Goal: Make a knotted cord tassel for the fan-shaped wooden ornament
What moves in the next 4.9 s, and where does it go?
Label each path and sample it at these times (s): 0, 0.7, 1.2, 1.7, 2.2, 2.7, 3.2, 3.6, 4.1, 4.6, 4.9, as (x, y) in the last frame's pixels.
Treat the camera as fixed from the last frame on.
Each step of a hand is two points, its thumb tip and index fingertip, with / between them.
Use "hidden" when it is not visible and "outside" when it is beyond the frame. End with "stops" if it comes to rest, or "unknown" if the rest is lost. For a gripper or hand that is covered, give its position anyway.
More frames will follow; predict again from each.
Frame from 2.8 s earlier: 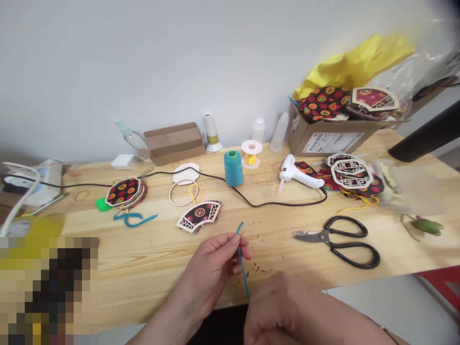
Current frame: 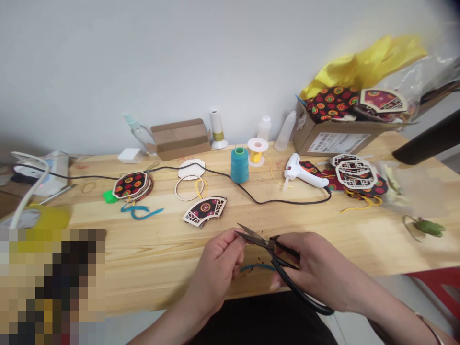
black-handled scissors: (280, 257) (290, 284) (348, 231) stops
teal cord bundle: (247, 268) (246, 268) (245, 269) (244, 252) (250, 251) (248, 257) (256, 266) (254, 267) (244, 267) (244, 266) (247, 265)
left hand: (247, 234)/(250, 248) (239, 228)/(244, 235) (216, 219)/(244, 219) (219, 228)/(244, 215) (225, 230)/(251, 220) (246, 238)/(255, 230) (254, 244)/(261, 249) (255, 245)/(259, 257) (243, 234)/(246, 243) (242, 233)/(248, 238) (249, 236)/(255, 241)
right hand: (272, 274)/(286, 269) (295, 304)/(302, 291) (353, 237)/(353, 237) (250, 263)/(242, 238) (245, 259)/(246, 258) (252, 243)/(253, 249) (257, 239)/(257, 250) (257, 238)/(258, 249) (270, 236)/(268, 242) (269, 242)/(265, 247) (266, 249)/(265, 262)

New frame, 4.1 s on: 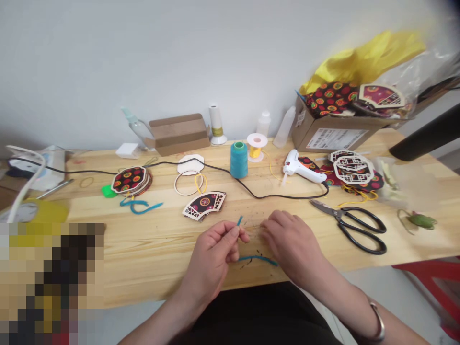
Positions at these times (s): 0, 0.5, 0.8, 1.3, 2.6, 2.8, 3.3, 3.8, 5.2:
teal cord bundle: (243, 258) (243, 257) (246, 256) (254, 255) (240, 260) (242, 260) (237, 259) (245, 256) (236, 220)
left hand: (242, 227)/(244, 236) (241, 225)/(247, 231) (248, 229)/(254, 234) (252, 234)/(253, 246) (234, 223)/(235, 227) (236, 224)/(237, 228) (232, 221)/(232, 224) (242, 224)/(242, 228) (238, 225)/(241, 230)
right hand: (269, 229)/(267, 235) (268, 235)/(264, 240) (264, 241)/(263, 254) (263, 227)/(264, 236) (270, 213)/(265, 216) (259, 231)/(241, 211) (256, 235)/(259, 247) (262, 221)/(258, 227) (248, 248)/(246, 256)

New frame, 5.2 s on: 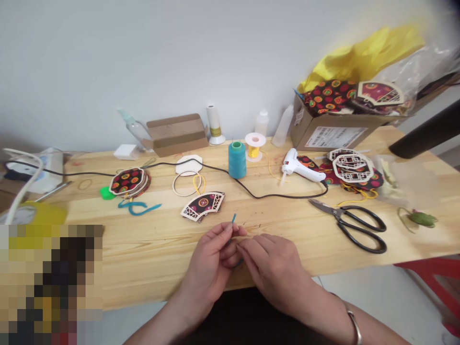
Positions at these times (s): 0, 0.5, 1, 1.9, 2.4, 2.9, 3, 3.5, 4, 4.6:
teal cord bundle: (234, 220) (233, 221) (242, 258) (252, 233) (278, 218) (258, 236) (255, 235) (258, 254) (254, 265) (267, 212)
left hand: (236, 226)/(239, 231) (235, 226)/(238, 230) (238, 228)/(244, 237) (251, 235)/(256, 243) (245, 229)/(252, 219) (260, 240)/(280, 261) (259, 239)/(270, 266) (253, 235)/(260, 245) (257, 238)/(252, 246) (234, 224)/(233, 225)
right hand: (246, 249)/(244, 257) (248, 253)/(246, 262) (259, 228)/(251, 224) (264, 215)/(265, 223) (319, 200)/(329, 209) (271, 229)/(273, 239) (268, 250)/(266, 262) (265, 301)/(261, 314) (269, 316)/(263, 327) (276, 216)/(282, 226)

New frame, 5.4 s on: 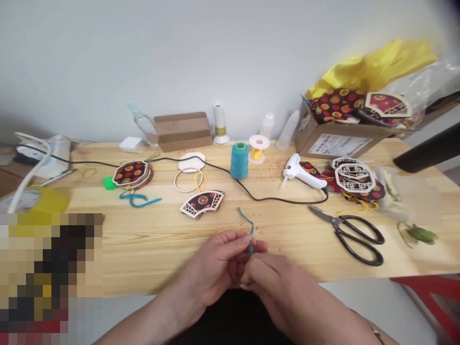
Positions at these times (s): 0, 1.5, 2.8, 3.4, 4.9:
black-handled scissors: (343, 229) (343, 229) (289, 247) (267, 240) (343, 244)
teal cord bundle: (252, 241) (240, 276) (238, 271) stops
left hand: (255, 238)/(260, 245) (243, 225)/(246, 232) (238, 224)/(243, 229) (240, 228)/(235, 244) (236, 221)/(245, 229)
right hand: (261, 283)/(249, 294) (261, 313)/(254, 317) (281, 268)/(287, 252) (259, 257)/(277, 249) (342, 248)/(346, 251)

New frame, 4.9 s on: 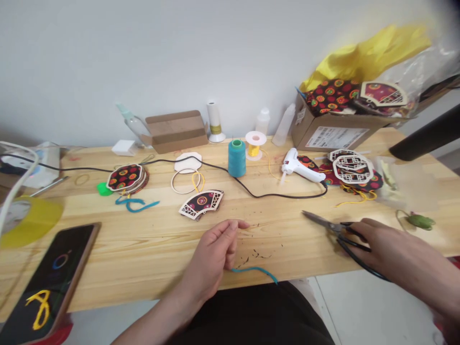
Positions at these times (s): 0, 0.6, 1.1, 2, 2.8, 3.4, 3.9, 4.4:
black-handled scissors: (345, 236) (356, 222) stops
teal cord bundle: (241, 270) (242, 271) (244, 256) (240, 232) (232, 197) (241, 195) (240, 212) (241, 213)
left hand: (236, 220)/(247, 227) (220, 215)/(245, 216) (238, 226)/(253, 225) (248, 227)/(254, 237) (238, 184)/(237, 188) (245, 189)/(243, 203) (247, 195)/(256, 206) (253, 198)/(257, 205)
right hand: (343, 239)/(348, 242) (272, 237)/(267, 230) (252, 226)/(261, 234) (268, 205)/(274, 213) (236, 202)/(239, 209) (244, 185)/(248, 197) (247, 192)/(253, 201) (248, 187)/(255, 196)

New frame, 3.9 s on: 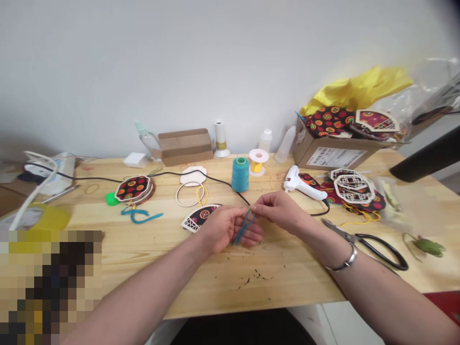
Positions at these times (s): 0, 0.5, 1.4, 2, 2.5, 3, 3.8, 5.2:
teal cord bundle: (242, 228) (244, 229) (246, 225) (246, 221) (246, 228) (246, 229) (250, 235) (246, 206)
left hand: (250, 211)/(258, 222) (256, 214)/(260, 222) (259, 216)/(257, 224) (256, 214)/(254, 222) (258, 216)/(257, 225) (259, 218)/(258, 227) (259, 215)/(262, 216) (248, 207)/(250, 224)
right hand: (250, 207)/(255, 217) (251, 203)/(258, 212) (251, 203)/(257, 212) (252, 194)/(255, 208) (256, 209)/(247, 204) (253, 205)/(256, 207) (250, 207)/(254, 209) (248, 206)/(247, 205)

